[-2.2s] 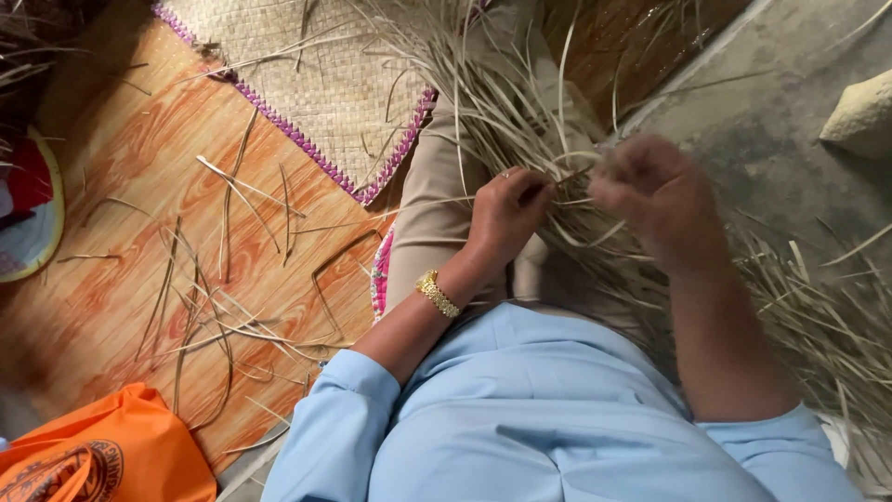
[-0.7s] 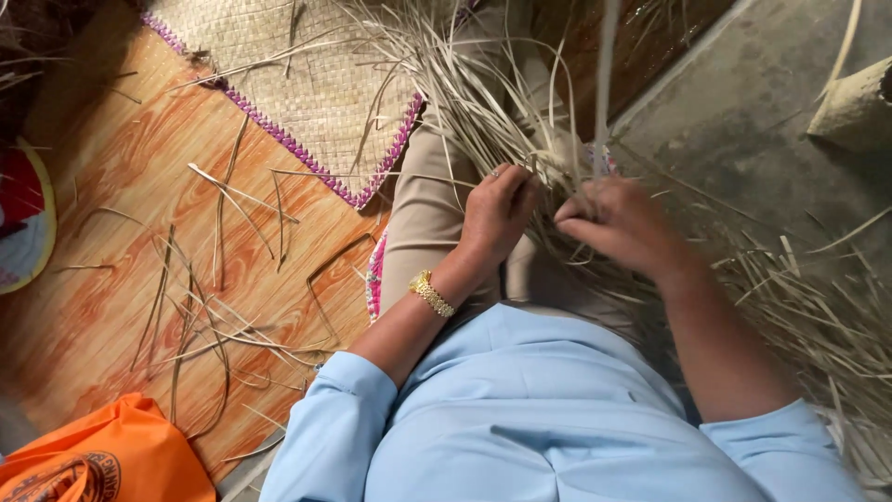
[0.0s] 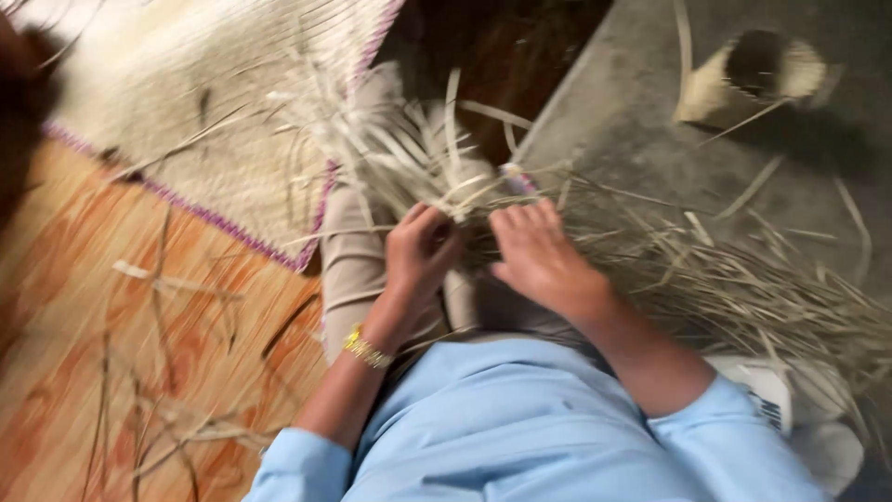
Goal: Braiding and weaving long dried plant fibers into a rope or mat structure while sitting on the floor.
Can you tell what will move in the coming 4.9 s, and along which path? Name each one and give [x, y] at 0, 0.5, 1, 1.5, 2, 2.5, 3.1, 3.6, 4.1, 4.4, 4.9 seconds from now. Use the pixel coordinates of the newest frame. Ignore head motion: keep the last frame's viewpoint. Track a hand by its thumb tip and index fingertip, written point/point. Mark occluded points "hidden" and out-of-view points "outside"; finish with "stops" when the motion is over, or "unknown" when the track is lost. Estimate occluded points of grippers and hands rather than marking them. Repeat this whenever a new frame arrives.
partly woven bundle of dried fibers: [471, 226] [471, 241] [491, 248] [496, 243] [489, 259] [466, 263] [497, 264] [490, 240] [502, 250] [464, 249] [464, 249]
single long dried fiber strip: hidden hidden hidden hidden [600, 203] [600, 203] [600, 203] [585, 174] [559, 213] [507, 232] [392, 270]
left hand: [463, 232]/[452, 234] [129, 142]/[126, 146] [518, 254]/[509, 224] [514, 258]/[501, 219] [505, 273]/[489, 254] [497, 261]/[484, 245] [520, 269]/[510, 247] [512, 257]/[516, 230] [541, 237]/[558, 207] [527, 243]/[538, 229] [503, 237]/[501, 240]
right hand: [498, 272]/[497, 229] [505, 272]/[502, 271] [514, 198]/[516, 195] [543, 206]/[542, 166] unknown

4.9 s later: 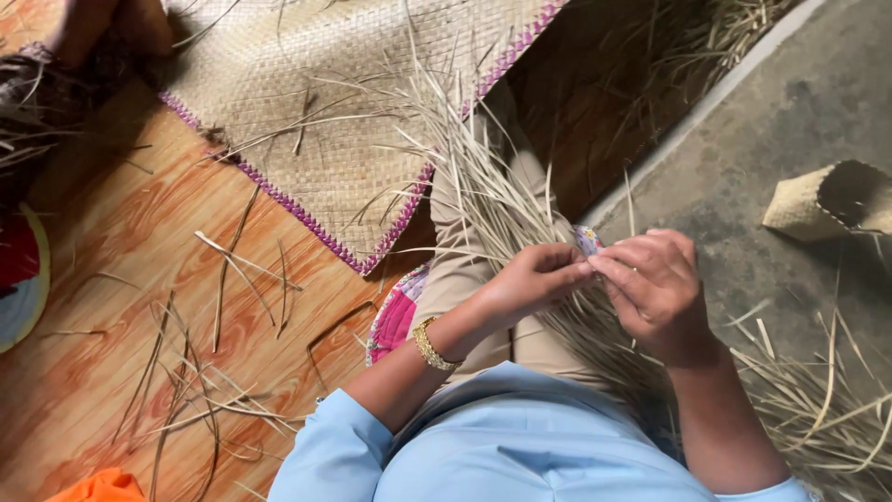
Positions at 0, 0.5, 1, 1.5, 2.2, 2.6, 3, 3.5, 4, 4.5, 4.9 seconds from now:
single long dried fiber strip: [591, 262] [647, 216] [623, 276] [644, 159] [479, 280] [497, 292] [580, 276] [516, 290] [596, 225] [591, 290] [549, 306]
left hand: [591, 273]/[585, 275] [460, 203]/[459, 197] [543, 256]/[561, 248] [408, 199]/[419, 178] [326, 124]/[338, 120] [299, 134]/[311, 124] [353, 136]/[288, 124] [542, 263]/[547, 242] [490, 238]/[488, 233] [554, 307]/[572, 298] [539, 307]/[557, 282]
right hand: [596, 267]/[591, 262] [830, 223]/[820, 210] [578, 268]/[564, 271] [654, 215]/[656, 215] [621, 373]/[617, 375] [662, 357]/[635, 351] [644, 281]/[634, 243] [569, 274]/[561, 258] [708, 212]/[708, 201] [644, 269]/[619, 234] [628, 280]/[609, 270]

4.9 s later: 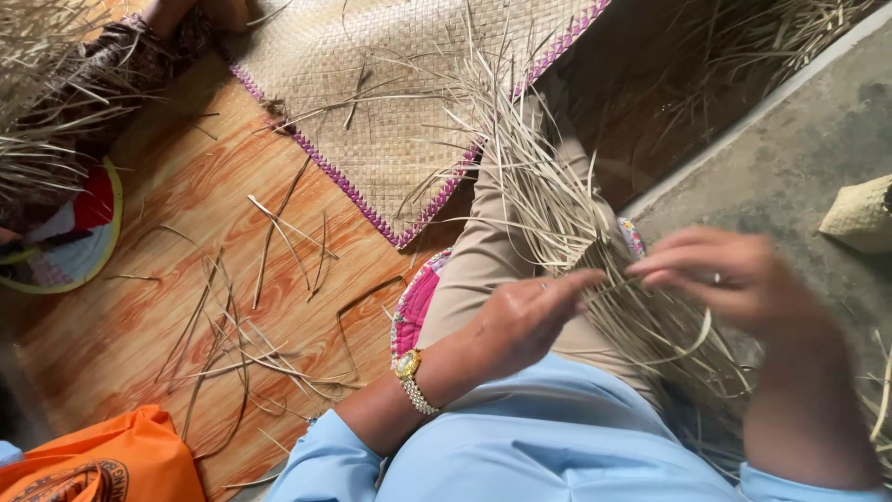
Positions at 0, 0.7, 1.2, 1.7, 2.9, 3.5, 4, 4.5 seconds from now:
partly woven bundle of dried fibers: [588, 254] [588, 254] [588, 254] [588, 254] [588, 254] [588, 254] [588, 254] [574, 264]
single long dried fiber strip: [620, 273] [660, 124] [599, 267] [698, 246] [721, 236] [653, 263] [659, 256] [611, 270]
left hand: [576, 307]/[596, 282] [522, 242]/[521, 233] [574, 274]/[589, 258] [539, 256]/[544, 255] [555, 241]/[545, 253] [417, 199]/[418, 223] [351, 212]/[347, 192] [576, 274]/[596, 265]
right hand: [668, 287]/[649, 277] [646, 295]/[637, 282] [601, 281]/[596, 279] unknown

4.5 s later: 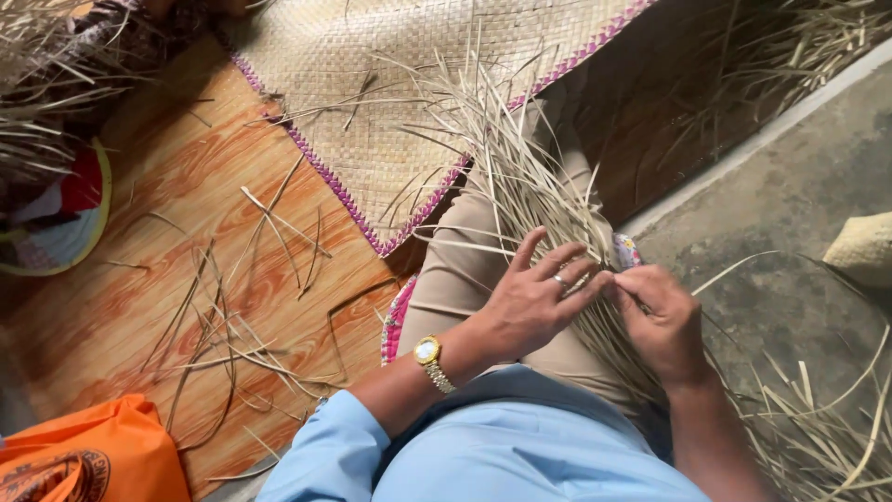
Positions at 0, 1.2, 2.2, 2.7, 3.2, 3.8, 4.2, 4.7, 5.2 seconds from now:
partly woven bundle of dried fibers: [583, 272] [576, 283] [572, 281] [573, 278] [556, 279] [555, 277] [555, 277] [553, 281] [558, 272]
single long dried fiber strip: [620, 279] [616, 269] [628, 272] [612, 245] [609, 253] [608, 278] [645, 265] [632, 283] [607, 268]
left hand: [585, 282]/[606, 274] [519, 243]/[521, 241] [572, 279]/[559, 281] [573, 270]/[558, 276] [487, 224]/[495, 218] [466, 204]/[475, 200] [465, 208]/[479, 196] [467, 212]/[476, 200] [457, 191]/[466, 189]
right hand: [606, 283]/[605, 283] [639, 285]/[625, 265] [571, 318]/[569, 314] [579, 278]/[581, 271] [582, 285]/[585, 284] [602, 297]/[601, 295] [647, 322]/[641, 314] [631, 324]/[626, 301] [590, 284]/[583, 279]

